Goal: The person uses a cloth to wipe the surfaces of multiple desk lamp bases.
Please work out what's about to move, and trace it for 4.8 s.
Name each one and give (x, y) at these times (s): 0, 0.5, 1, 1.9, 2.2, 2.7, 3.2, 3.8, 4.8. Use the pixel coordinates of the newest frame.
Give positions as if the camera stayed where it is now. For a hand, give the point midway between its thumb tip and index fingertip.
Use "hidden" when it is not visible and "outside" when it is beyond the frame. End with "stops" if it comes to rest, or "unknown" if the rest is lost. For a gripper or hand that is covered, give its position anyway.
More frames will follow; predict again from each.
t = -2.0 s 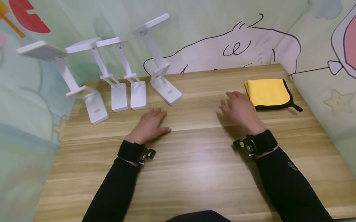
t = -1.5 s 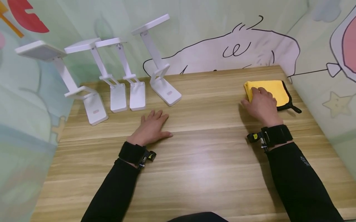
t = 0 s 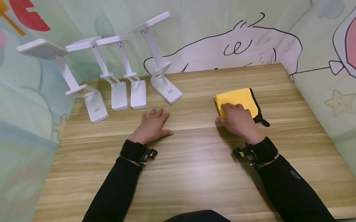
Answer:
yellow cloth with black trim: (237, 102) (224, 110) (222, 108) (226, 98) (224, 99) (224, 99) (223, 99) (205, 113) (186, 109)
white folding desk lamp: (160, 62) (160, 62) (160, 62) (159, 62) (163, 67) (170, 75) (184, 89) stops
right hand: (224, 112) (225, 111) (226, 109) (228, 97) (225, 98) (226, 97) (225, 98) (209, 111) (192, 112)

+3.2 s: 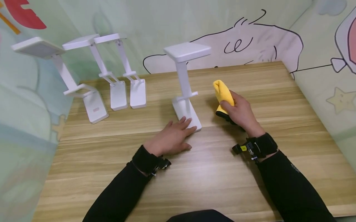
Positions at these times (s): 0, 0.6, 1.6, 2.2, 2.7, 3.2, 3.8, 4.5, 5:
yellow cloth with black trim: (224, 97) (207, 112) (188, 109) (191, 110) (200, 126) (198, 131) (191, 109) (189, 109) (187, 109)
left hand: (197, 136) (185, 120) (186, 119) (185, 119) (183, 121) unknown
right hand: (226, 97) (210, 110) (193, 111) (196, 116) (203, 124) (204, 128) (195, 111) (194, 108) (190, 110)

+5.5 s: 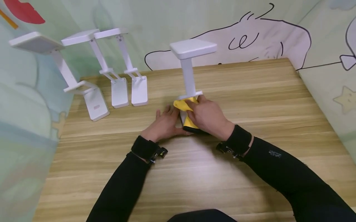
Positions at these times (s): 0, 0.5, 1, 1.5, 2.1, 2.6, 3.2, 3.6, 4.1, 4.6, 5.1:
yellow cloth with black trim: (186, 109) (192, 111) (197, 107) (208, 96) (203, 111) (204, 105) (212, 126) (198, 113) (209, 113) (201, 112) (195, 120)
right hand: (192, 106) (196, 111) (200, 105) (209, 97) (210, 117) (204, 106) (212, 126) (200, 117) (211, 118) (203, 115) (196, 126)

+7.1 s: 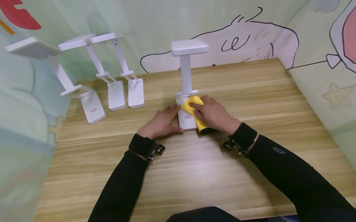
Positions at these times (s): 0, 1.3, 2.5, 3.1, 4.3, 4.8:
yellow cloth with black trim: (194, 109) (198, 118) (200, 109) (204, 126) (170, 108) (185, 107)
right hand: (195, 110) (198, 115) (202, 108) (204, 125) (198, 114) (196, 120)

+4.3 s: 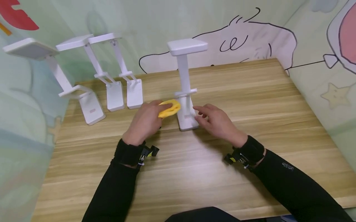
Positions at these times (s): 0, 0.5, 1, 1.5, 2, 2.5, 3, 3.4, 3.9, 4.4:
yellow cloth with black trim: (169, 109) (184, 107) (163, 101) (178, 113) (174, 129) (175, 130) (168, 114) (182, 115) (189, 109) (176, 106)
left hand: (172, 111) (185, 109) (168, 105) (182, 116) (173, 130) (177, 135) (171, 117) (184, 118) (187, 111) (179, 109)
right hand: (196, 114) (195, 120) (195, 120) (194, 119) (195, 119) (195, 119) (195, 119) (195, 119) (195, 124) (195, 119)

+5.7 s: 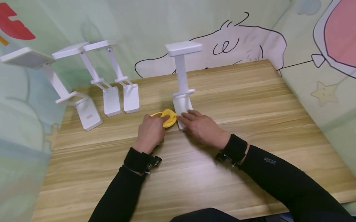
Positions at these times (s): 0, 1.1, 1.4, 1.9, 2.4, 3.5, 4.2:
yellow cloth with black trim: (167, 118) (167, 119) (167, 119) (167, 119) (164, 117) (185, 112) (201, 108)
white folding desk lamp: (183, 84) (230, 60) (239, 56) (245, 53) stops
left hand: (169, 121) (169, 122) (169, 122) (169, 122) (167, 122) (190, 112) (149, 101)
right hand: (185, 123) (224, 99) (231, 95) (236, 93) (230, 94) (188, 102) (205, 104)

